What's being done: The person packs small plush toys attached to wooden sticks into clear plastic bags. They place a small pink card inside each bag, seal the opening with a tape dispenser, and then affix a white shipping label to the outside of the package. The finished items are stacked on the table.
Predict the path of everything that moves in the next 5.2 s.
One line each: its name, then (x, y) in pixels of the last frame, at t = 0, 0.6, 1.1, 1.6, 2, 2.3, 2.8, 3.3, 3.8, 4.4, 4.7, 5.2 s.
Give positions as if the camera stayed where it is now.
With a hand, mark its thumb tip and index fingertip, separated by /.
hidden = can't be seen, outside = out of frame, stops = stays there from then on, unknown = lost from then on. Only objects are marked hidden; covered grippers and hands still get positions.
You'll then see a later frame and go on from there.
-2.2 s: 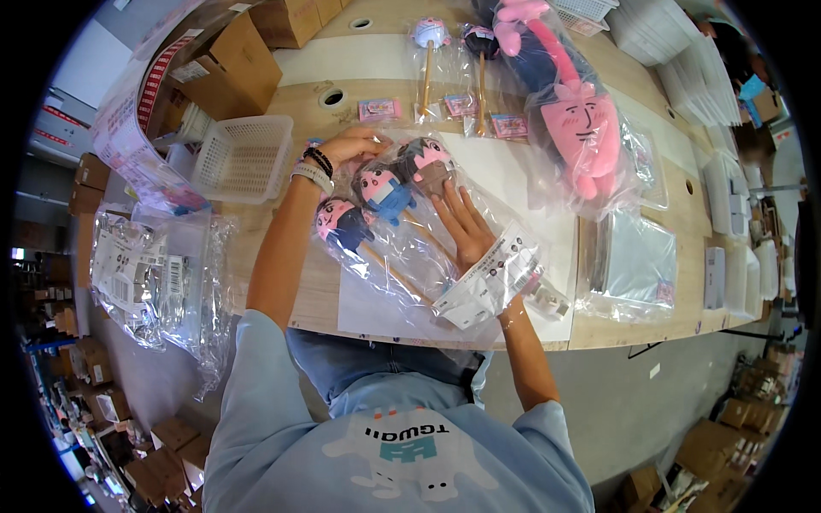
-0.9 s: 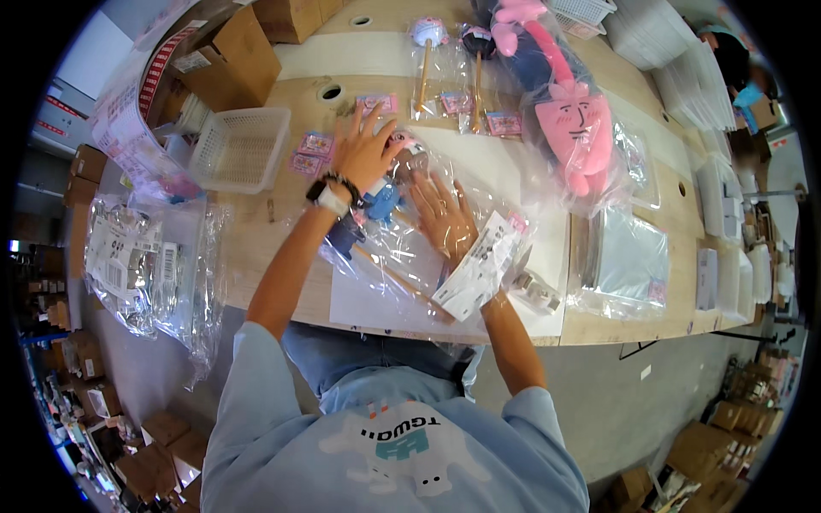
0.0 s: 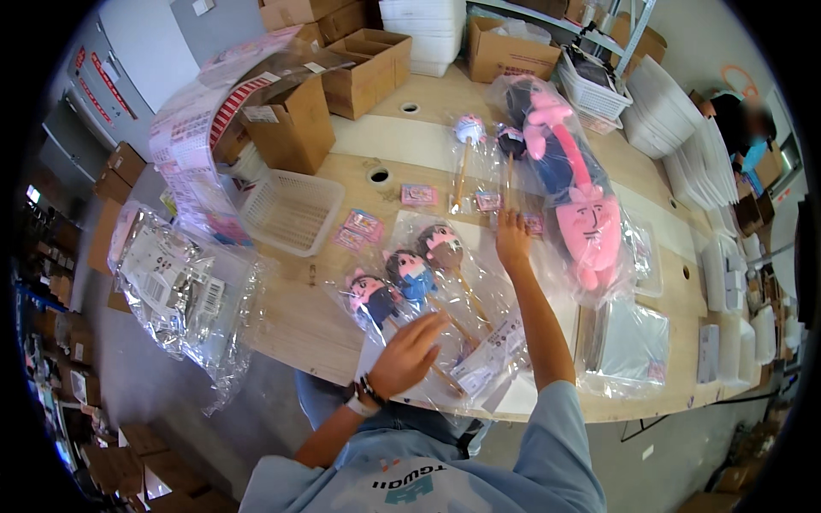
large clear labeled bag of plush stick toys: (436, 308) (427, 317) (458, 329) (458, 329) (458, 329) (456, 331) (459, 335) (454, 347) (441, 347) (434, 308) stops
wrapped black plush toy on a stick: (509, 169) (513, 260) (492, 327) (493, 438) (496, 468) (547, 450) (536, 441) (540, 404) (462, 329) (443, 285) stops
left hand: (436, 348)/(446, 321) (463, 324)/(477, 306) (442, 364)/(464, 321) (405, 429)/(452, 414) (441, 433)/(491, 418) (492, 367)/(509, 347) (493, 375)/(500, 368) (471, 397)/(477, 390) (483, 407)/(491, 396) (483, 388)/(489, 375) (494, 393)/(499, 364) (483, 411)/(498, 389)
right hand: (501, 230)/(501, 207) (532, 294)/(524, 270) (496, 388)/(516, 360) (594, 421)/(577, 382) (554, 495)/(552, 448) (582, 509)/(586, 476) (579, 491)/(576, 470) (583, 443)/(572, 419) (500, 377)/(501, 358) (504, 320)/(521, 302) (516, 328)/(531, 304) (513, 247)/(512, 238)

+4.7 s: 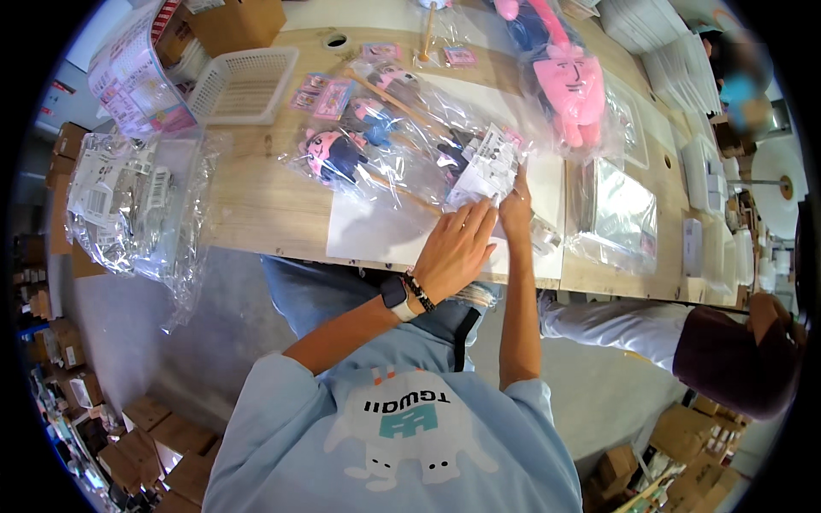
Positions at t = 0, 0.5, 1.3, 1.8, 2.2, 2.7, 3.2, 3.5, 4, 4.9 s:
large clear labeled bag of plush stick toys: (413, 144) (413, 147) (417, 133) (429, 143) (429, 143) (429, 143) (429, 151) (425, 150) (437, 154) (426, 170)
wrapped white plush toy on a stick: (430, 23) (430, 23) (448, 20) (450, 78) (458, 146) (506, 272) (550, 312) (587, 281) (546, 259) (497, 265)
left hand: (488, 248)/(492, 211) (477, 272)/(492, 244) (440, 245)/(458, 215) (391, 100)/(450, 109) (417, 198)/(436, 159) (423, 299)/(466, 269) (511, 222)/(520, 220) (480, 219)/(483, 214) (471, 240)/(471, 238) (437, 262)/(438, 262)
right hand: (501, 183)/(516, 157) (492, 97)/(490, 90) (479, 63)/(479, 66) (484, 92)/(482, 81) (488, 262)/(471, 247) (600, 281)/(567, 243) (599, 367)/(600, 328) (619, 353)/(617, 330) (602, 314)/(590, 299) (541, 319)/(553, 285)

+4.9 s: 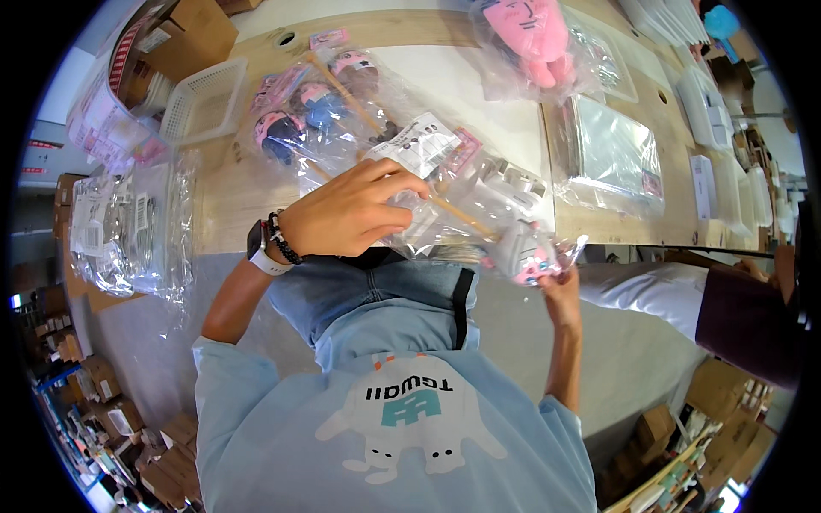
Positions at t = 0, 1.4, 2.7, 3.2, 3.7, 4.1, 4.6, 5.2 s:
large clear labeled bag of plush stick toys: (366, 139) (348, 132) (370, 16) outside outside stops
wrapped black plush toy on a stick: (362, 113) (362, 113) outside outside outside outside outside hidden
wrapped white plush toy on a stick: (468, 224) (314, 155) (336, 16) outside outside outside outside hidden
small pink card packet: (264, 98) (264, 98) (264, 98) (264, 98) (264, 98) (264, 98) (255, 137) (249, 151)
left hand: (392, 229)/(391, 229) (393, 205)/(398, 166) (330, 27)/(338, 32) outside outside (293, 124)/(285, 102) (267, 175)/(257, 155) (261, 171)/(253, 163)
right hand: (536, 278)/(548, 240) (462, 109)/(462, 100) (437, 17)/outside outside (422, 3)/outside (306, 89)/(297, 82) (290, 157)/(276, 148) (267, 155)/(256, 140)

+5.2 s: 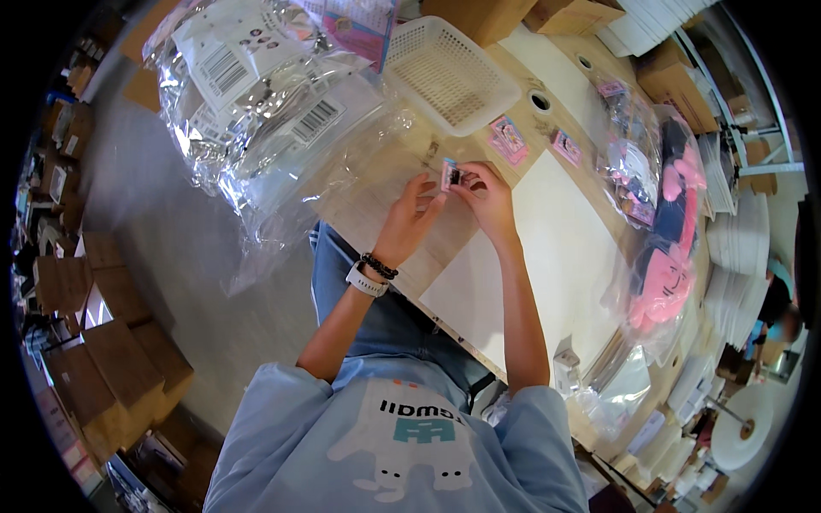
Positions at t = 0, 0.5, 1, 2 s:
small pink card packet: (450, 176) (465, 219) (466, 177) (462, 176)
small pink card packet: (508, 137) (508, 137) (508, 137) (490, 141)
left hand: (438, 200)/(432, 178) (448, 233)/(453, 216) (429, 204)/(434, 190) (432, 240)/(441, 231)
right hand: (451, 189)/(457, 167) (464, 240)/(478, 209) (457, 197)/(473, 166) (492, 161)/(494, 134)

